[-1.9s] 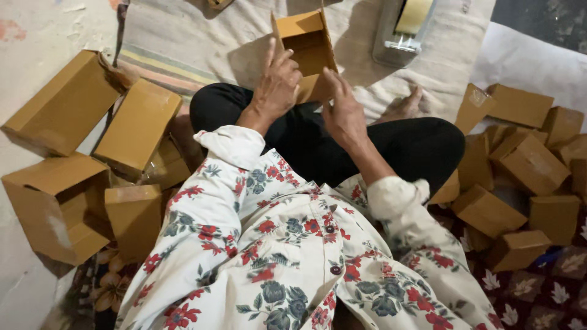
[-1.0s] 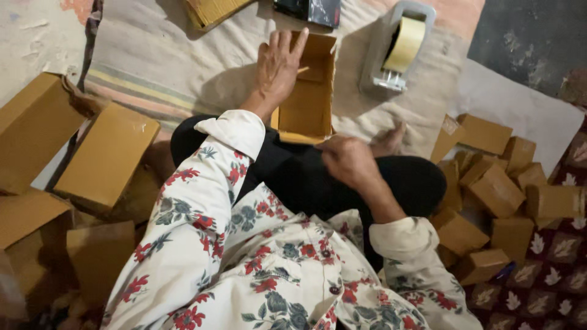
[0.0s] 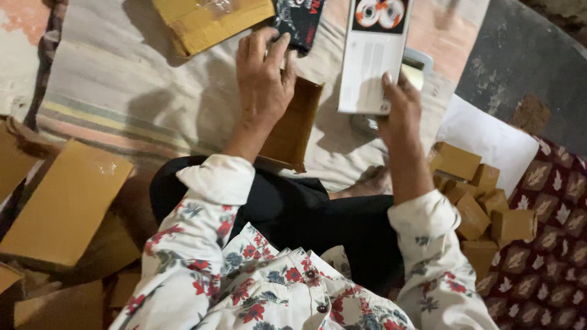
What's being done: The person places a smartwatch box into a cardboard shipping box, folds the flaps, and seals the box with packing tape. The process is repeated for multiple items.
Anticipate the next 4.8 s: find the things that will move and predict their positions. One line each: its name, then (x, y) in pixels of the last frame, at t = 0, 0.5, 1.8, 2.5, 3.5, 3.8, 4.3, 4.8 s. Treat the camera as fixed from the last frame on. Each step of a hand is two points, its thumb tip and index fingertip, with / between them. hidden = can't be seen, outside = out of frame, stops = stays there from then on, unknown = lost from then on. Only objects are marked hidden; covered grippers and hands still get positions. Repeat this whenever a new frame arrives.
brown cardboard shipping box: (292, 124) (292, 124) (291, 136) (254, 107) (168, 88) stops
smartwatch box with white tray: (374, 53) (346, 92) (372, 89) (331, 141) (305, 102) (312, 106) (307, 115) (319, 116)
black smartwatch box lid: hidden hidden hidden (332, 123) (298, 102) (306, 105) (304, 115) (287, 108)
left hand: (292, 63)/(285, 37) (324, 97)/(327, 87) (300, 117)/(280, 63) (333, 146)/(329, 114) (310, 107)/(295, 106) (315, 110)/(303, 113) (317, 120)/(303, 119) (286, 101)/(272, 82)
right hand: (386, 79)/(380, 68) (378, 106)/(362, 97) (425, 115)/(403, 96) (347, 122)/(366, 110) (319, 132)/(315, 116) (318, 127)/(318, 116) (320, 129)/(316, 111) (345, 123)/(341, 115)

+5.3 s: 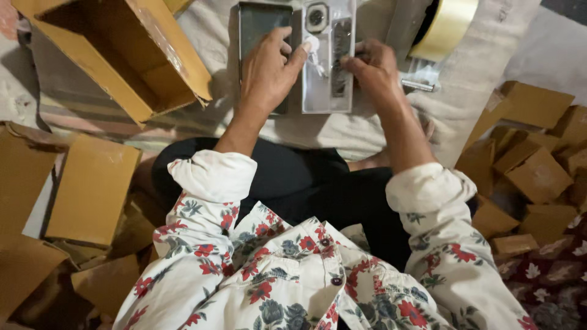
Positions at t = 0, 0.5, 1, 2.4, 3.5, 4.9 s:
smartwatch box with white tray: (328, 57) (338, 27) (353, 11) (324, 39) (335, 16) (309, 47)
black smartwatch box lid: (266, 55) (266, 63) (240, 50) (224, 39) stops
left hand: (308, 46)/(289, 27) (257, 22)/(248, 23) (284, 68)/(275, 43) (249, 22)/(275, 34) (265, 17)/(276, 10) (286, 16)/(250, 19)
right hand: (345, 59)/(348, 53) (340, 53)/(347, 38) (367, 32)/(370, 11) (357, 30)/outside (362, 42)/(402, 6) (377, 28)/(359, 40)

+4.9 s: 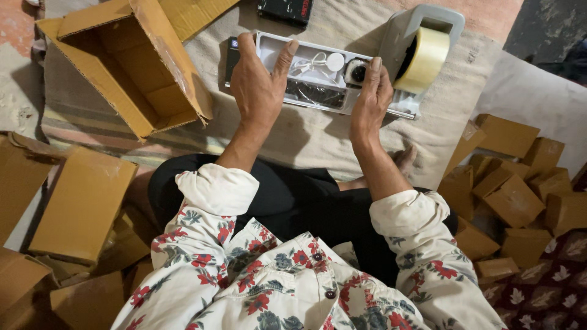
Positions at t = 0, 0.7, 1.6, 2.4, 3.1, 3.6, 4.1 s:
smartwatch box with white tray: (314, 73) (313, 72) (362, 43) (365, 79) (345, 100) (328, 98) (313, 97)
black smartwatch box lid: (233, 62) (233, 62) (233, 62) (297, 58) (327, 88) (316, 100) (302, 98)
left hand: (296, 45)/(261, 44) (295, 45)/(260, 44) (254, 36)/(238, 26) (295, 91)/(290, 20) (338, 127)/(335, 50) (336, 115)/(316, 39) (310, 69)/(291, 22)
right hand: (377, 61)/(359, 70) (377, 61)/(359, 70) (435, 46)/(414, 60) (430, 47)/(417, 67) (424, 64)/(363, 58) (385, 67)/(343, 49) (306, 99)/(321, 59)

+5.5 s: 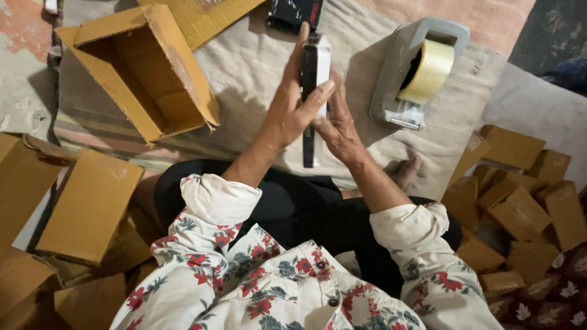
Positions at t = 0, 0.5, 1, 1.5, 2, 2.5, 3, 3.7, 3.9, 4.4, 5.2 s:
brown cardboard shipping box: (140, 73) (140, 73) (140, 73) (140, 73) (140, 73) (133, 70) (299, 97) (297, 95) (306, 101) (313, 94) (308, 96)
smartwatch box with white tray: (318, 99) (329, 100) (319, 93) (323, 89) (329, 84) (323, 88) (419, 74) (329, 110) (315, 108) (309, 94) (298, 91)
black smartwatch box lid: (309, 99) (307, 100) (308, 93) (323, 89) (329, 84) (322, 88) (419, 74) (329, 110) (315, 108) (309, 94) (298, 91)
left hand: (331, 89)/(304, 30) (313, 82)/(302, 27) (316, 81)/(309, 36) (333, 94)/(297, 42) (322, 83)/(303, 47) (208, 63)/(142, 32) (313, 99)/(305, 71) (272, 71)/(285, 25) (276, 71)/(281, 32) (285, 156)/(289, 120) (282, 141)/(282, 142)
right hand: (315, 117)/(323, 65) (326, 108)/(332, 65) (310, 127)/(327, 61) (347, 80)/(339, 74) (345, 89)/(344, 82) (328, 96)/(338, 89) (443, 67)/(429, 69) (347, 100)/(365, 71) (331, 110)/(363, 63) (316, 100)/(344, 58) (295, 135)/(280, 102)

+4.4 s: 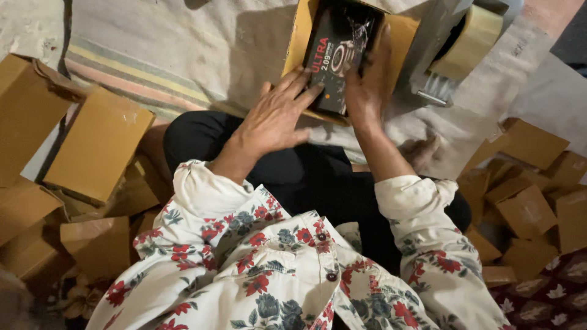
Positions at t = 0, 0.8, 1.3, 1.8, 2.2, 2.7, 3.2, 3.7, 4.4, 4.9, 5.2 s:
brown cardboard shipping box: (347, 57) (340, 59) (344, 67) (323, 70) (320, 65) (318, 65) (303, 61) (322, 60) (314, 63) (311, 64) (318, 63)
smartwatch box with white tray: (339, 57) (327, 52) (336, 63) (311, 64) stops
black smartwatch box lid: (339, 57) (327, 52) (336, 63) (311, 64) stops
left hand: (303, 125)/(313, 85) (301, 108)/(300, 109) (301, 110)/(298, 110) (306, 96)/(321, 35) (316, 82)/(321, 58) (329, 75)/(327, 44) (341, 103)/(319, 43) (321, 83)/(301, 38) (322, 107)/(320, 59) (317, 114)/(311, 64) (317, 112)/(324, 69)
right hand: (344, 65)/(386, 19) (315, 103)/(305, 63) (321, 95)/(317, 51) (327, 111)/(350, 69) (331, 96)/(362, 57) (330, 88)/(342, 60) (332, 86)/(338, 59) (335, 82)/(345, 60) (330, 111)/(340, 80) (322, 111)/(334, 79) (320, 114)/(331, 82)

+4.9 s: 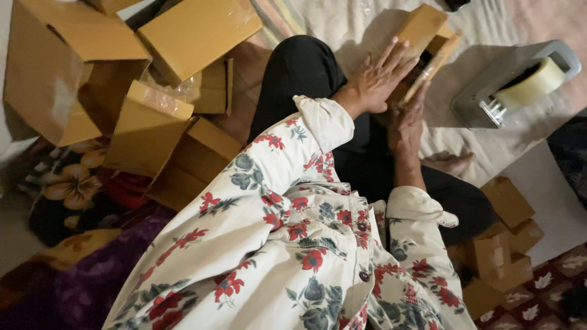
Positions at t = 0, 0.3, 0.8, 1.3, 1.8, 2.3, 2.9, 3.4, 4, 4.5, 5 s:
brown cardboard shipping box: (420, 55) (425, 58) (400, 57) (411, 37) (419, 43) (419, 43) (419, 43) (414, 42) (409, 48) (403, 56) (408, 51)
strip of clear packing tape: hidden hidden hidden hidden hidden (507, 97) (494, 113) (449, 87) (413, 48) (412, 50) (425, 34)
left hand: (384, 106)/(412, 56) (382, 104)/(417, 69) (417, 113)/(448, 74) (440, 120)/(457, 68) (478, 91)/(487, 77) (477, 76)/(471, 71) (485, 109)/(474, 98) (461, 84)/(448, 80) (429, 40)/(419, 39) (414, 41)/(418, 36) unknown
right hand: (393, 104)/(426, 81) (391, 106)/(420, 83) (513, 112)/(520, 112) (516, 88)/(508, 91) (541, 98)/(539, 106) (497, 106)/(488, 113) (481, 114)/(475, 119) (437, 97)/(430, 102) (407, 61)/(443, 66) (403, 60)/(414, 74) (374, 58)/(417, 32)

